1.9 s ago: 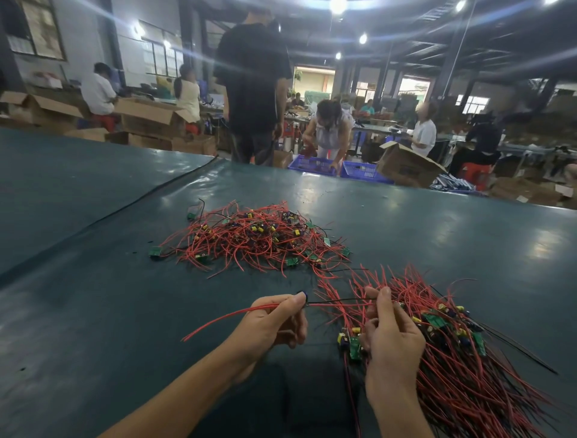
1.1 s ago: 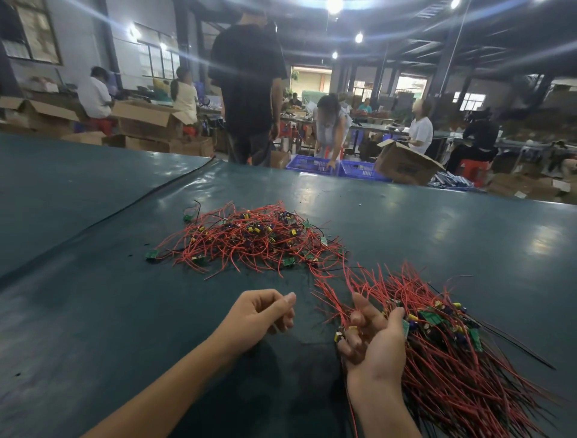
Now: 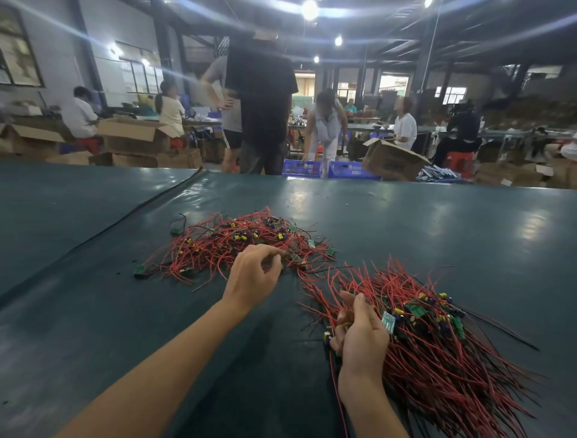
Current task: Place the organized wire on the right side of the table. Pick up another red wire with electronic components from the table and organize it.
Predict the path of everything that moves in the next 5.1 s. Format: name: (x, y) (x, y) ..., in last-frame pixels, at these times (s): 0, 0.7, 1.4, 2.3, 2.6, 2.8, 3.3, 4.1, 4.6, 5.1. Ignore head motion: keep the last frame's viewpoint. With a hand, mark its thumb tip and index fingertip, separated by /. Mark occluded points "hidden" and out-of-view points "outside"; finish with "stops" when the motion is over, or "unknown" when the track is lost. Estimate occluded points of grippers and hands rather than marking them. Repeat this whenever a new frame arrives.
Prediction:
red wire with small circuit board: (292, 259) (289, 335) (314, 318) (302, 338) (304, 315) (305, 307) (296, 316) (294, 315) (282, 310) (272, 300)
left hand: (275, 256)/(282, 253) (275, 309)/(275, 308) (298, 318)/(304, 326) (304, 334)/(302, 326) (303, 343)/(301, 333) (296, 306)/(301, 329) (289, 301)/(293, 325) (297, 301)/(292, 336) (283, 298)/(278, 331) (273, 289)/(273, 321)
right hand: (357, 294)/(336, 294) (292, 312)/(281, 317) (346, 292)/(328, 290) (292, 312)/(284, 314) (326, 292)/(308, 301) (330, 289)/(313, 299) (331, 288)/(312, 323) (305, 300)/(296, 307) (363, 286)/(349, 289) (347, 282)/(327, 288)

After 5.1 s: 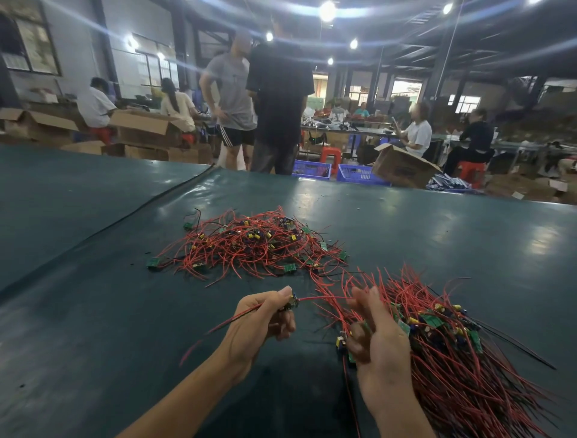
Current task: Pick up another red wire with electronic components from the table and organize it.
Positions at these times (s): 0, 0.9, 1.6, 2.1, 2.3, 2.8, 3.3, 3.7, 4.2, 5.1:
red wire with small circuit board: (292, 302) (314, 323) (299, 304) (289, 297) (297, 310) (312, 324) (310, 322) (309, 319) (312, 317) (299, 326)
left hand: (292, 291)/(291, 324) (318, 310)/(310, 348) (307, 307)/(313, 315) (291, 290)/(309, 294) (308, 307)/(306, 310) (308, 322)/(316, 309) (312, 305)/(322, 339) (315, 307)/(309, 347) (314, 307)/(319, 345) (311, 308)/(311, 346)
right hand: (367, 289)/(345, 293) (371, 297)/(356, 301) (389, 287)/(369, 294) (379, 287)/(332, 300) (317, 301)/(295, 320) (310, 313)/(300, 322) (306, 312)/(299, 324) (373, 296)/(362, 298) (317, 302)/(304, 316) (331, 294)/(309, 319)

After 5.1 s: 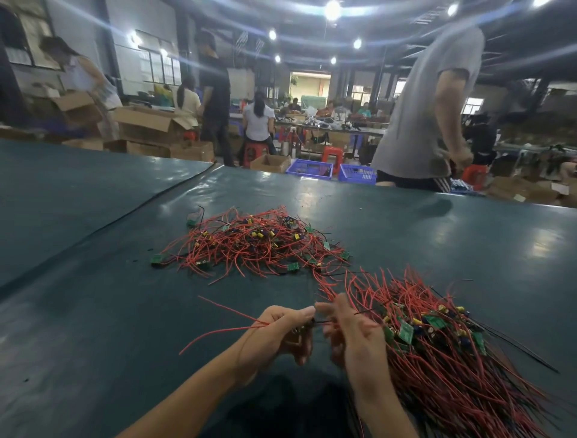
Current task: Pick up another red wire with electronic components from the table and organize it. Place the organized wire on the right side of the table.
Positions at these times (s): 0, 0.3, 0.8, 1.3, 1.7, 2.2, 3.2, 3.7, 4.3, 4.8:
red wire with small circuit board: (305, 325) (313, 335) (379, 312) (387, 316) (393, 318) (401, 322) stops
red wire with small circuit board: (293, 266) (293, 266) (293, 266) (293, 266) (298, 269) (327, 311) (318, 312) (310, 317) (307, 314) (304, 311)
left hand: (317, 307)/(315, 346) (302, 291)/(310, 356) (263, 260)/(285, 296) (298, 284)/(295, 254) (298, 270)/(298, 258) (317, 319)/(324, 295) (314, 304)/(320, 306) (323, 308)/(322, 335) (314, 302)/(319, 336) (319, 302)/(318, 336)
right hand: (337, 294)/(313, 318) (326, 309)/(329, 358) (399, 299)/(362, 328) (426, 300)/(384, 292) (407, 295)/(369, 295) (332, 296)/(321, 314) (336, 299)/(321, 305) (318, 302)/(303, 310) (381, 294)/(362, 292) (370, 299)/(352, 300)

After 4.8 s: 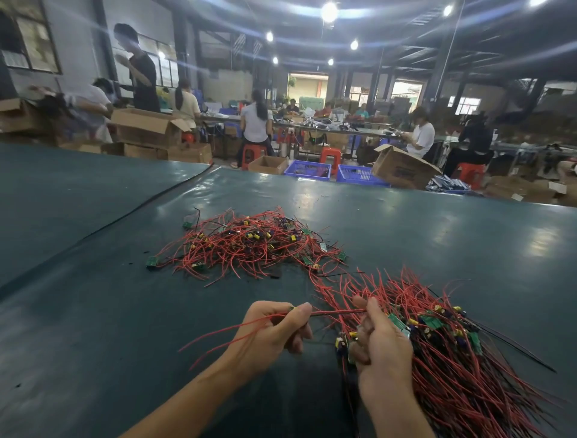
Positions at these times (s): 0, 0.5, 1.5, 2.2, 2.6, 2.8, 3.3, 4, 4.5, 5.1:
red wire with small circuit board: (297, 312) (271, 298) (310, 318) (310, 320) (304, 314) (307, 315) (384, 313) (382, 315) stops
red wire with small circuit board: hidden hidden hidden hidden hidden hidden hidden hidden (291, 233) (308, 293)
left hand: (314, 303)/(312, 338) (271, 275)/(288, 300) (326, 311)/(330, 333) (312, 303)/(310, 338) (306, 298)/(302, 335) (307, 293)/(314, 335) (299, 269)/(301, 312) (309, 259)/(305, 260) (284, 193)/(286, 184) (276, 260)/(280, 248)
right hand: (366, 299)/(347, 301) (331, 296)/(310, 308) (319, 301)/(302, 313) (325, 299)/(307, 304) (380, 291)/(361, 298) (327, 296)/(309, 317) (404, 304)/(372, 325) (386, 296)/(346, 311) (358, 292)/(325, 314) (335, 293)/(310, 307)

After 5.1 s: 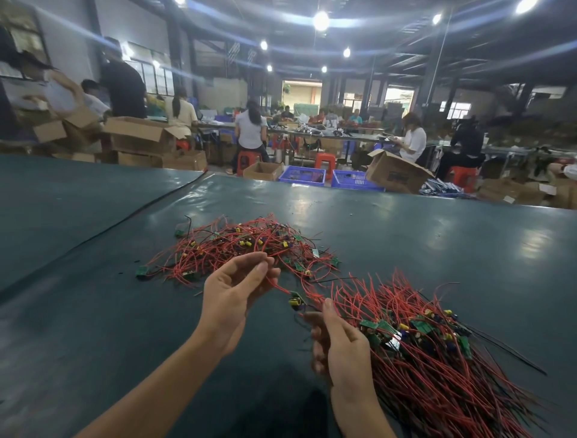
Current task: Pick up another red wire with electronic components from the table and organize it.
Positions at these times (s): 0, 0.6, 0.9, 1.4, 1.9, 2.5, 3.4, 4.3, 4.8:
red wire with small circuit board: (296, 301) (304, 312) (307, 325) (300, 316) (295, 324) (318, 314) (274, 330) (284, 327) (285, 317)
left hand: (264, 268)/(267, 257) (265, 294)/(270, 287) (275, 313)/(274, 305) (291, 318)/(327, 340) (292, 322)/(305, 331) (271, 301)/(277, 339) (293, 319)/(300, 346) (301, 319)/(305, 350) (287, 309)/(296, 320)
right hand: (322, 301)/(298, 316) (327, 304)/(310, 294) (325, 308)/(320, 305) (320, 306)/(302, 310) (296, 312)/(282, 317) (352, 303)/(335, 308) (300, 311)/(290, 317) (311, 305)/(296, 309) (346, 298)/(325, 297)

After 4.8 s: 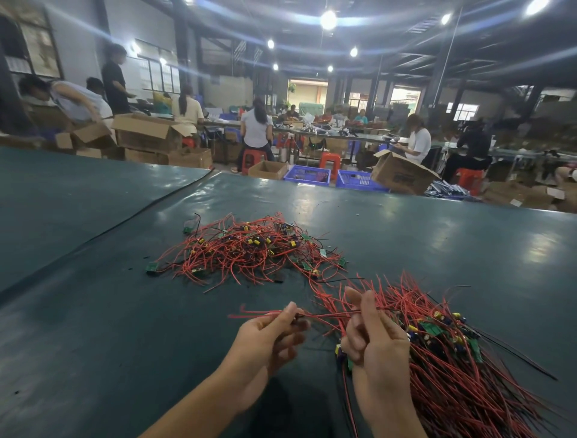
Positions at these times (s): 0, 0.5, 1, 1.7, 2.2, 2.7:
red wire with small circuit board: (297, 315) (296, 316) (303, 328) (288, 316) (294, 316) (297, 338)
left hand: (299, 308)/(307, 319) (294, 305)/(287, 337) (314, 315)/(315, 338) (295, 309)/(296, 338) (300, 313)/(304, 327) (310, 341)/(314, 300)
right hand: (358, 298)/(338, 297) (307, 306)/(282, 336) (311, 310)/(293, 317) (334, 302)/(317, 306) (376, 296)/(340, 303) (299, 317)/(282, 332)

